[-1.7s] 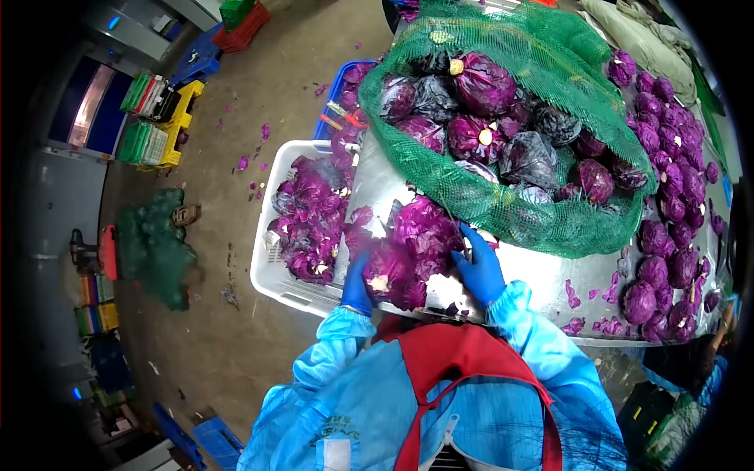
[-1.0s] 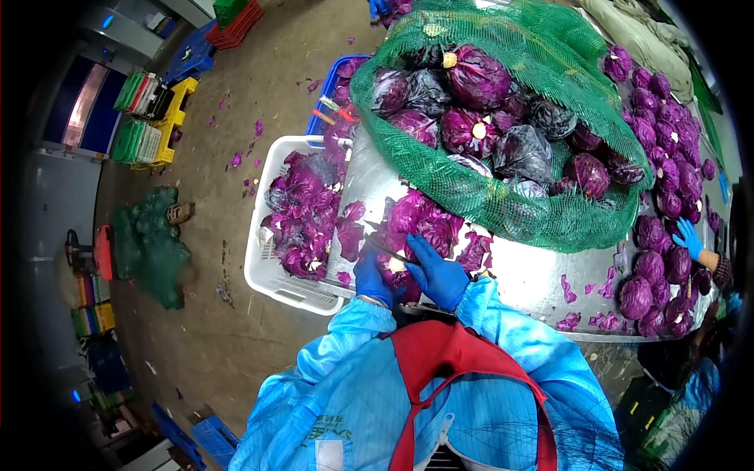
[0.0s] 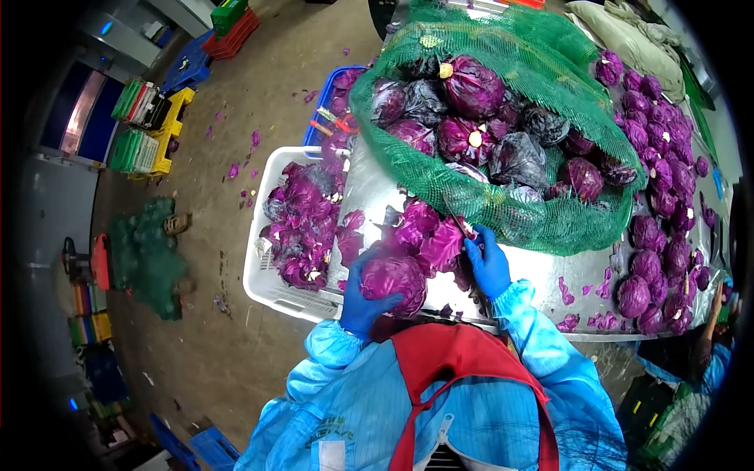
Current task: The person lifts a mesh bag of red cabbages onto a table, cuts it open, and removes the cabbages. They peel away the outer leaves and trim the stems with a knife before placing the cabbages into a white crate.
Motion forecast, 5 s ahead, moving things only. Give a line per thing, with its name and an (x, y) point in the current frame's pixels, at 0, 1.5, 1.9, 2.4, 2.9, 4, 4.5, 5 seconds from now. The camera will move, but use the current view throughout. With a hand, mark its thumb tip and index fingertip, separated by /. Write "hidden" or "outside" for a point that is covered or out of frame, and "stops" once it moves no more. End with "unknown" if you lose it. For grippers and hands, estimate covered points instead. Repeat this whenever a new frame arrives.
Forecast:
curved knife: (462, 224) (441, 252) (450, 247) (472, 260) (570, 294) (625, 303) (570, 272) (578, 177)
red cabbage: (392, 283) (396, 273) (387, 265) (372, 252) (535, 258) hidden hidden hidden
pile of cabbage leaves: (426, 235) (426, 235) (426, 235) (426, 235) (426, 235) (426, 235) (329, 195) (351, 208)
left hand: (402, 296)/(374, 251) (404, 279)/(372, 250) (392, 277)/(351, 245) (348, 251)/(381, 231) (521, 229)/(543, 233) (535, 303)/(546, 271) (369, 217)/(360, 189) (531, 236)/(525, 191)
right hand: (465, 245)/(474, 229) (429, 277)/(432, 264) (439, 267)/(437, 258) (456, 262)/(455, 248) (571, 283)/(566, 272) (618, 299)/(613, 293) (559, 270)/(551, 264) (565, 188)/(561, 187)

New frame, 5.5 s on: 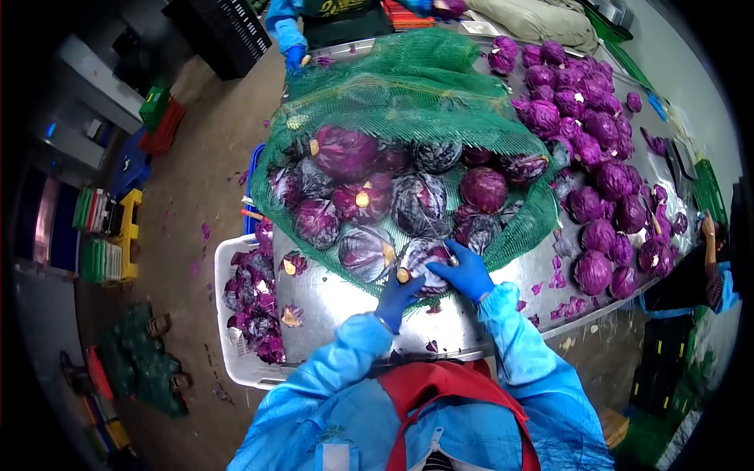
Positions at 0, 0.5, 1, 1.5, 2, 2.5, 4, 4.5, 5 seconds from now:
curved knife: (451, 253) (357, 319) (370, 326) (373, 318) (365, 301) (341, 320) hidden (342, 288) (384, 309)
red cabbage: (425, 265) (323, 344) (327, 329) (336, 319) (331, 326) (321, 333) (331, 337) (330, 336) (323, 338)
left hand: (417, 277)/(415, 265) (313, 353)/(293, 337) (342, 338)/(295, 314) (352, 327)/(310, 313) (329, 338)/(300, 315) (321, 338)/(295, 330) (341, 347)/(310, 324) (338, 349)/(313, 319) (337, 345)/(304, 328)
right hand: (431, 265)/(447, 241) (352, 340)/(351, 330) (375, 336)/(376, 325) (377, 330)/(380, 319) (371, 321)/(370, 311) (342, 332)/(346, 310) (355, 335)/(346, 306) (346, 300)/(345, 290) (387, 319)/(388, 298)

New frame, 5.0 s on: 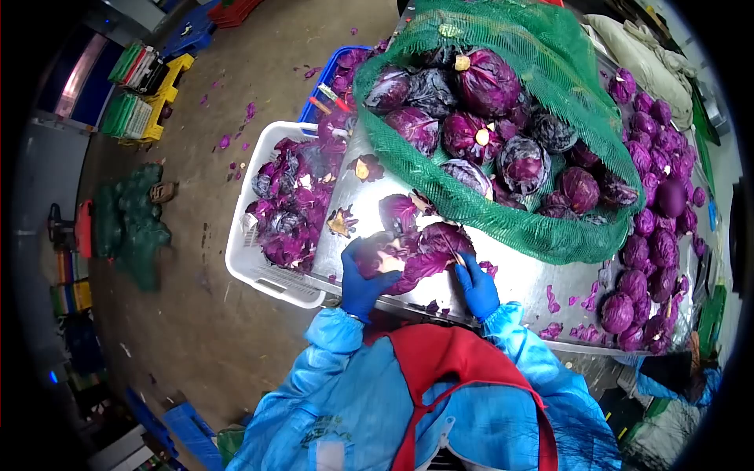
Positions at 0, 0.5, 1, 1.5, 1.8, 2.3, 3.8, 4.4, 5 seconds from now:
curved knife: (456, 254) (416, 244) (453, 242) (412, 260) (413, 258) (437, 212) (439, 253) (451, 244) (465, 271)
red cabbage: (382, 260) (393, 258) (386, 266) (390, 255) (393, 251) (407, 250) (403, 268) (387, 268) (399, 272)
left hand: (397, 274)/(362, 242) (414, 278)/(378, 238) (402, 282)/(361, 248) (408, 272)/(373, 238) (411, 271)/(379, 233) (424, 273)/(394, 232) (417, 280)/(383, 246) (391, 269)/(369, 230) (404, 286)/(386, 247)
right hand: (456, 266)/(463, 245) (421, 255)/(423, 233) (449, 258)/(452, 247) (415, 272)/(418, 236) (415, 268)/(419, 233) (424, 237)/(426, 227) (425, 275)/(447, 255) (444, 267)/(445, 256) (454, 276)/(459, 251)

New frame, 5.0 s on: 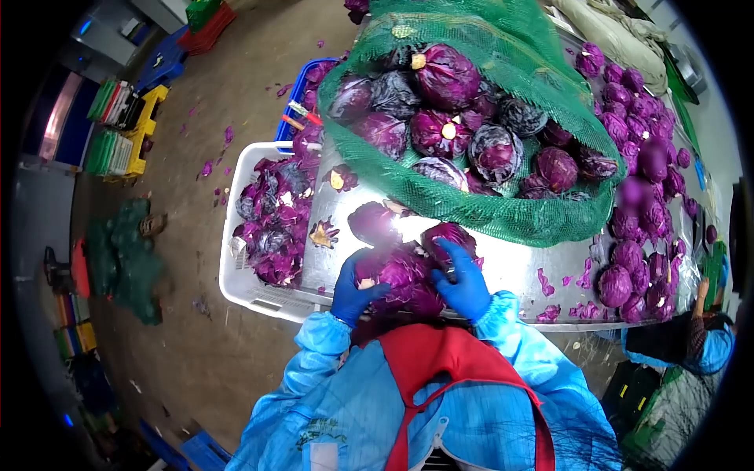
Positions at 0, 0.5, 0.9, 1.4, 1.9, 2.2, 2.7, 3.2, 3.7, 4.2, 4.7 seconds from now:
curved knife: (447, 266) (430, 243) (439, 238) (397, 258) (396, 256) (396, 250) (409, 259) (471, 231) (420, 243) (408, 232) (423, 223)
red cabbage: (383, 276) (381, 279) (354, 276) (358, 266) (363, 259) (363, 254) (362, 271) (355, 274) (363, 264) (371, 263) (359, 261)
left hand: (389, 288)/(367, 252) (380, 299)/(366, 253) (363, 278)/(347, 246) (351, 259)/(334, 251) (359, 245)/(343, 231) (359, 240)/(343, 231) (363, 276)/(338, 245) (353, 279)/(339, 250) (373, 273)/(368, 245) (329, 266)/(367, 252) (320, 270)/(340, 240)
right hand: (436, 272)/(438, 247) (424, 255)/(423, 246) (437, 250)/(436, 238) (386, 281)/(398, 252) (391, 278)/(397, 251) (392, 268)/(395, 244) (412, 275)/(404, 262) (468, 248)/(471, 230) (411, 269)/(409, 252) (396, 268)/(400, 237) (410, 267)/(406, 232)

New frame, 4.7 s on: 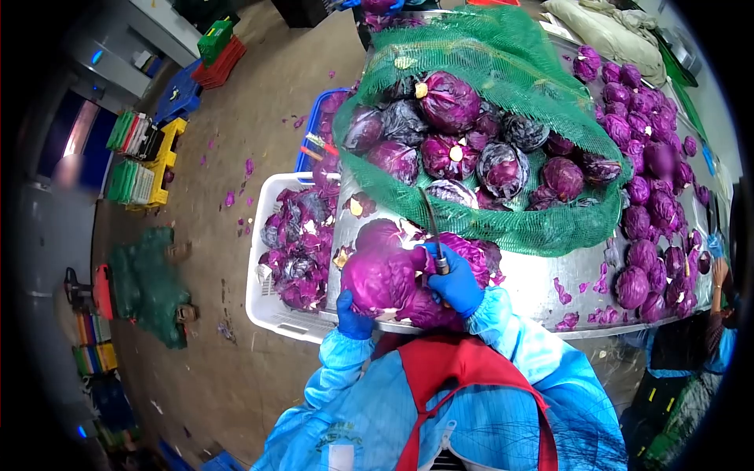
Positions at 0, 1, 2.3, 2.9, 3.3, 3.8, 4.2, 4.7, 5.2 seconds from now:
curved knife: (436, 241) (607, 330) (553, 277) (495, 203) (497, 203) (428, 271) (429, 285) (426, 262) (425, 268)
red cabbage: (379, 280) (613, 263) hidden hidden hidden hidden hidden hidden hidden
red cabbage: (451, 199) (451, 199) (451, 199) (453, 213) (453, 200) (391, 283) (396, 276) stops
pile of cabbage leaves: (442, 268) (442, 268) (302, 236) (298, 259) stops
left hand: (343, 290)/(361, 262) (615, 246)/(621, 261) (349, 232)/(342, 215) (460, 222)/(436, 197) (470, 229)/(429, 179) (384, 282)/(367, 281) (395, 270)/(365, 267) (390, 264)/(374, 261) (388, 274)/(367, 267)
right hand: (426, 284)/(421, 251) (595, 327)/(596, 319) (541, 277)/(538, 268) (485, 213)/(488, 218) (484, 228)/(489, 200) (425, 282)/(428, 265) (431, 296)/(437, 291) (428, 278)/(428, 271) (420, 276)/(424, 265)

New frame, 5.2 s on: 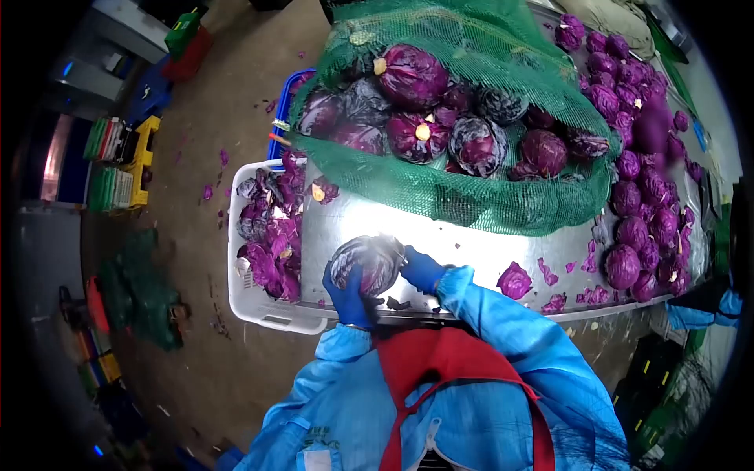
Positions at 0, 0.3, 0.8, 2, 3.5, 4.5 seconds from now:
curved knife: (398, 254) (389, 263) (399, 258) (435, 230) (382, 208) (404, 239)
red cabbage: (365, 265) (360, 271) (373, 271) (357, 280) (362, 262) (361, 262)
left hand: (357, 266)/(336, 259) (356, 272)/(330, 256) (372, 273)/(344, 244) (374, 286)/(338, 264) (372, 279)/(344, 246) (387, 281)/(338, 255)
right hand: (393, 264)/(397, 251) (390, 275)/(386, 245) (398, 264)/(396, 246) (426, 240)/(428, 229) (380, 226)/(379, 215) (405, 263)/(414, 214)

